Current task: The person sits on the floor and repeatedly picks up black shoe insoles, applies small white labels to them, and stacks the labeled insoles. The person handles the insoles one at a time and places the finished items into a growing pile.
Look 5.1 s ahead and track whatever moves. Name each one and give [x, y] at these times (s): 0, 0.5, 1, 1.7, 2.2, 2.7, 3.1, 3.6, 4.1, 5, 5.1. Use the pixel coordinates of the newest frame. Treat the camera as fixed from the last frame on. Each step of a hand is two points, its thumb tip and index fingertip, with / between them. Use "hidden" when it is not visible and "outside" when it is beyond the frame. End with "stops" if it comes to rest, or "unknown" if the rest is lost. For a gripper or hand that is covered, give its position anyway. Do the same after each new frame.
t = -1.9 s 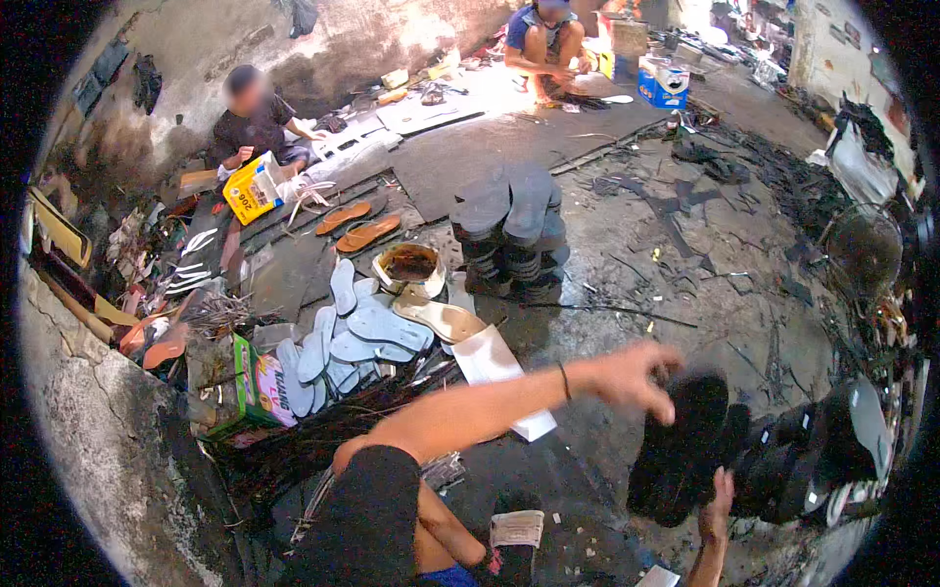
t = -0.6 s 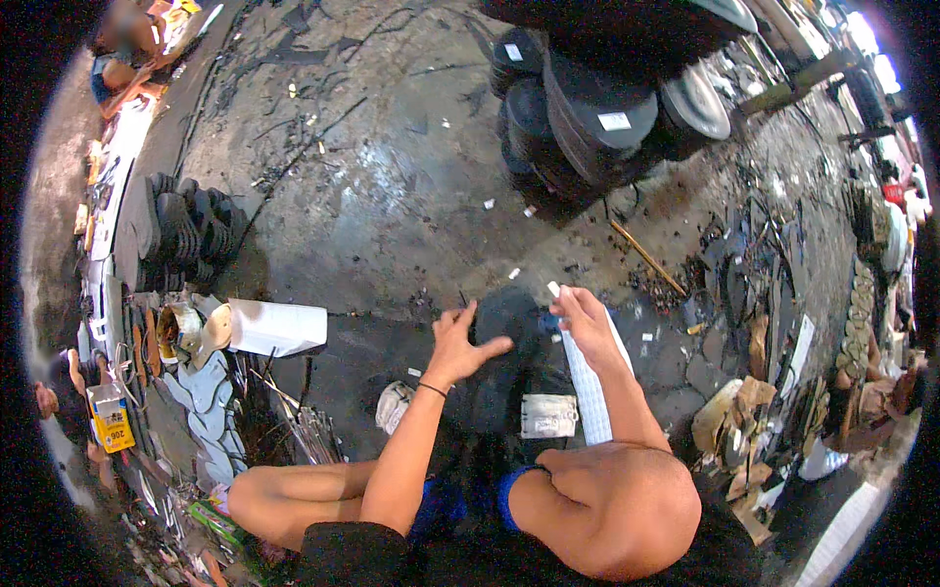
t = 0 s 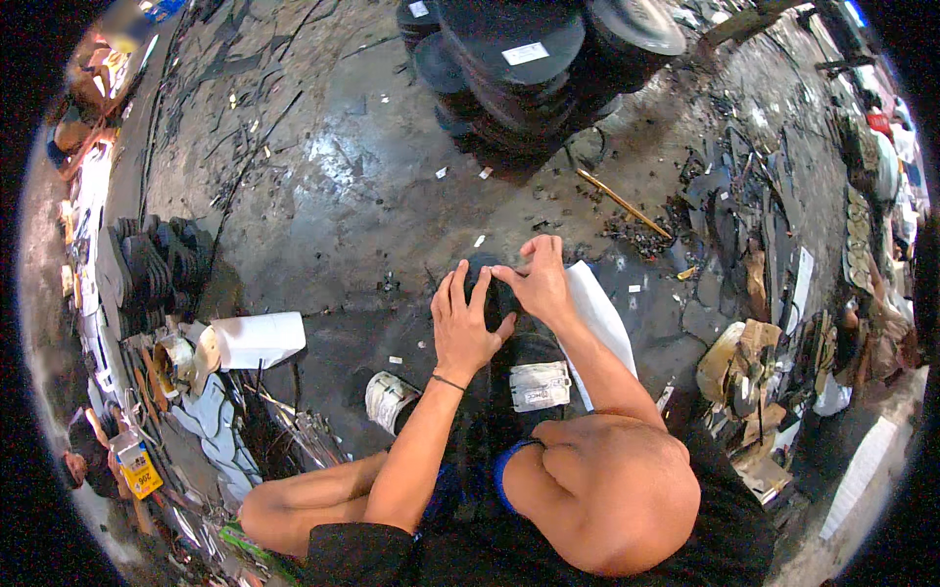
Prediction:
white label sheet: [599, 330] [577, 306] [445, 279] [433, 287] [425, 291] [429, 275] [489, 286] [655, 327] stops
left hand: [512, 318]/[486, 272] [507, 321]/[472, 272] [475, 299]/[476, 283] [481, 297]/[473, 282] [488, 307]/[478, 290] [490, 294]/[480, 283] [546, 334]/[538, 319] [513, 315]/[482, 268] [505, 316]/[476, 265] [444, 302]/[405, 262] [420, 297]/[380, 256]
right hand: [501, 263]/[522, 253] [584, 293]/[588, 286] [520, 285]/[523, 278] [507, 285]/[520, 266] [499, 282]/[518, 250] [507, 286]/[522, 252] [531, 271]/[558, 235] [494, 265]/[502, 236] [490, 265]/[501, 239] [503, 259]/[512, 261] [491, 263]/[497, 268]

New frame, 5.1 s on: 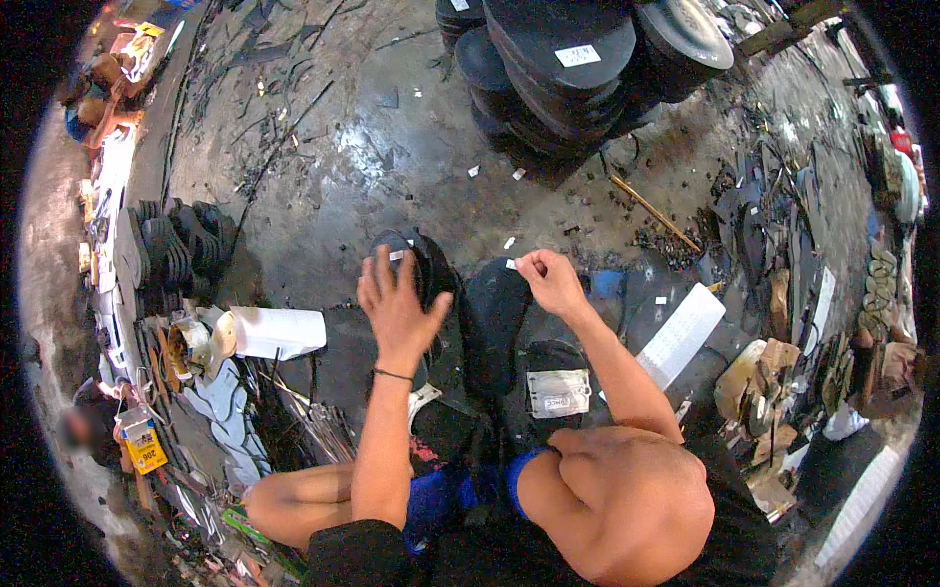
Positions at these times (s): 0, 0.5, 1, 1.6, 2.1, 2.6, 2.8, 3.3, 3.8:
bundle of black insoles: [493, 323] [416, 302] [417, 237] [423, 241] outside outside outside stops
bundle of black insoles: hidden hidden hidden hidden hidden hidden hidden [138, 238] [375, 195]
left hand: [446, 295]/[407, 252] [449, 292]/[402, 249] [368, 251]/[360, 249] [364, 278]/[315, 248] outside outside [261, 57]/[288, 64] [148, 247]/[160, 246] [133, 292]/[131, 327]
right hand: [519, 265]/[525, 271] [499, 264]/[510, 262] [437, 273]/[446, 208] [434, 273]/[445, 207] [765, 15]/[732, 18] [753, 18]/[715, 21] [777, 53]/[752, 40] [395, 271]/[356, 193] [392, 205]/[403, 167]

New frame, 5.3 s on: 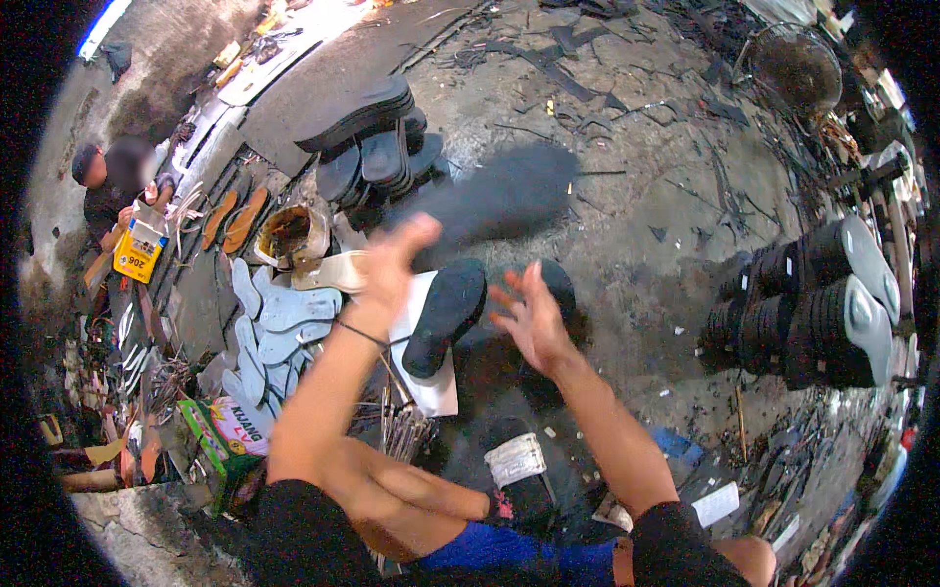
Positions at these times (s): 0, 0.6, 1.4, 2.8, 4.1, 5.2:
white label sheet: [714, 505] [714, 505] [714, 505] [707, 437] [717, 448] [730, 442]
bundle of black insoles: [552, 311] [653, 392] [671, 349] hidden [719, 453] [719, 453]
black insole: [445, 316] [453, 297] [449, 313] stops
black insole: [485, 205] [543, 327] stops
left hand: [437, 268]/[435, 221] [461, 327]/[429, 305] [588, 412]/[582, 389] [650, 436]/[650, 425] [647, 453]/[646, 441] [673, 460]/[673, 437]
right hand: [528, 272]/[510, 271] [646, 404]/[679, 375] [639, 371]/[677, 345] [672, 450]/[673, 443] [666, 449]/[684, 429] [681, 458]/[712, 435]

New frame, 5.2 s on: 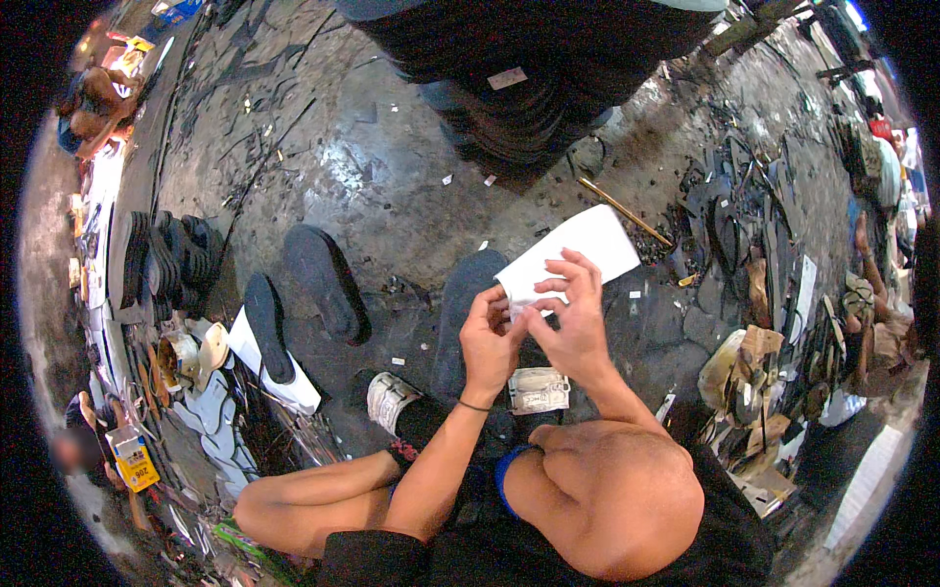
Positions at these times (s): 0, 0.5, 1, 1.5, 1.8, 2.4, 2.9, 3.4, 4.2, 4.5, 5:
white label sheet: [566, 257] [555, 261] [630, 270] [644, 342] [644, 342] [644, 342] [644, 342] [644, 342] [533, 320] [528, 322] [523, 320]
bundle of black insoles: [467, 316] [475, 325] [477, 315] [477, 315] [479, 315] [476, 312] [465, 321] [488, 303] stops
black insole: hidden hidden hidden [445, 308] [390, 292] stops
left hand: [534, 313]/[515, 288] [476, 341]/[450, 336] [566, 338]/[550, 297] [480, 307]/[443, 262] [514, 311]/[477, 263] [505, 312]/[470, 266] [499, 310]/[466, 267] [473, 310]/[439, 265] [507, 330]/[505, 316] [510, 330]/[507, 319] [515, 332]/[506, 314]
right hand: [532, 308]/[549, 260] [527, 268]/[540, 242] [512, 257]/[525, 226] [499, 250]/[514, 224] [488, 261]/[494, 234] [491, 254]/[504, 243] [474, 264]/[485, 268] [611, 344]/[601, 328] [541, 336]/[548, 321] [530, 325]/[535, 321] [529, 326]/[537, 305]

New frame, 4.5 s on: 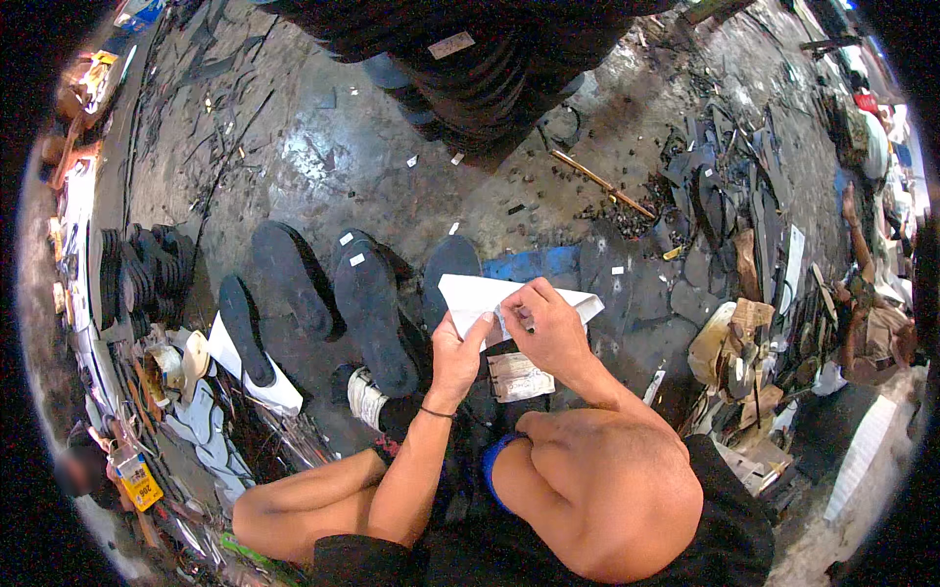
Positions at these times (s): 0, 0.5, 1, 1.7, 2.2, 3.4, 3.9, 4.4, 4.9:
white label sheet: [507, 304] [503, 301] [558, 351] stops
bundle of black insoles: [446, 279] [446, 279] [454, 292] [376, 312] [381, 210] [298, 142] [290, 142] stops
black insole: [292, 279] [292, 279] [292, 279] [292, 279] [292, 279] [308, 262] [281, 292] stops
bundle of black insoles: hidden hidden hidden hidden hidden hidden [313, 247] [437, 278] [360, 299]
left hand: [487, 315]/[484, 303] [493, 317]/[483, 298] [485, 307]/[445, 269] [359, 315]/[330, 308] [284, 246]/[264, 223] [356, 294]/[316, 282] [182, 282]/[174, 285] [99, 304]/[108, 307] [304, 261]/[296, 217]
right hand: [508, 309]/[512, 304] [507, 310]/[514, 288] [471, 243]/[481, 224] [386, 328]/[412, 279] [394, 249]/[398, 187] [301, 156]/[317, 108] [331, 245]/[332, 213] [462, 285]/[466, 255] [388, 288]/[395, 243]

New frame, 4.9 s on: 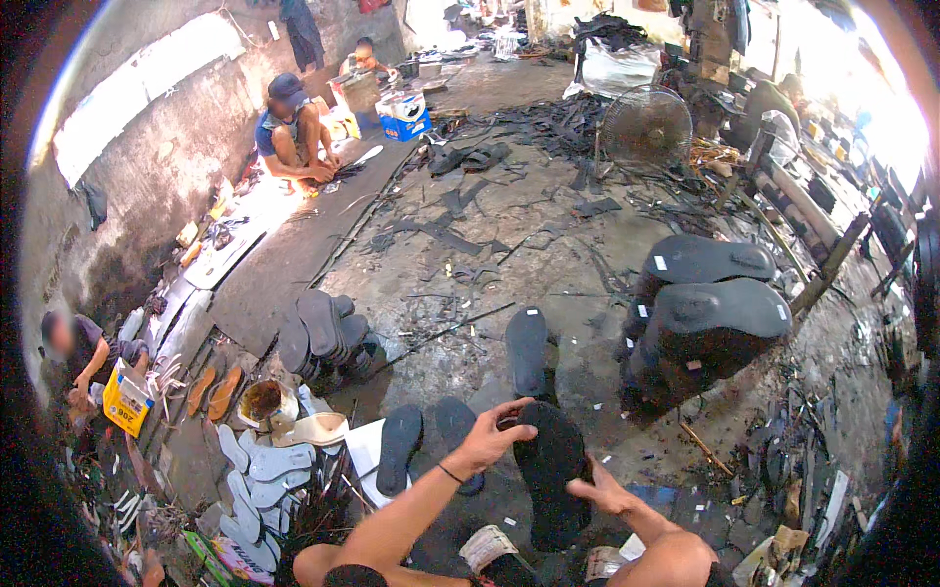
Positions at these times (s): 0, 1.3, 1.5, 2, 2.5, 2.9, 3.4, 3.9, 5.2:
white label sheet: [633, 547] [633, 547] [633, 547] [612, 509] [594, 496] [598, 491] [603, 496] [610, 487] [711, 570]
bundle of black insoles: [552, 473] [586, 518] [579, 524] hidden hidden hidden hidden hidden [588, 507]
left hand: [538, 433]/[532, 405] [604, 523]/[586, 485] [567, 488]/[537, 458] [620, 507]/[617, 502] [610, 505]/[605, 497] [610, 503]/[605, 491] [610, 502]/[607, 491] [619, 502]/[614, 491] [606, 519]/[590, 478]
right hand: [568, 474]/[571, 452] [601, 478]/[621, 472] [652, 530]/[664, 515] [657, 470]/[662, 460] [625, 499]/[631, 493] [626, 498]/[636, 483] [627, 494]/[641, 470] [629, 496]/[641, 471] [593, 481]/[608, 464]

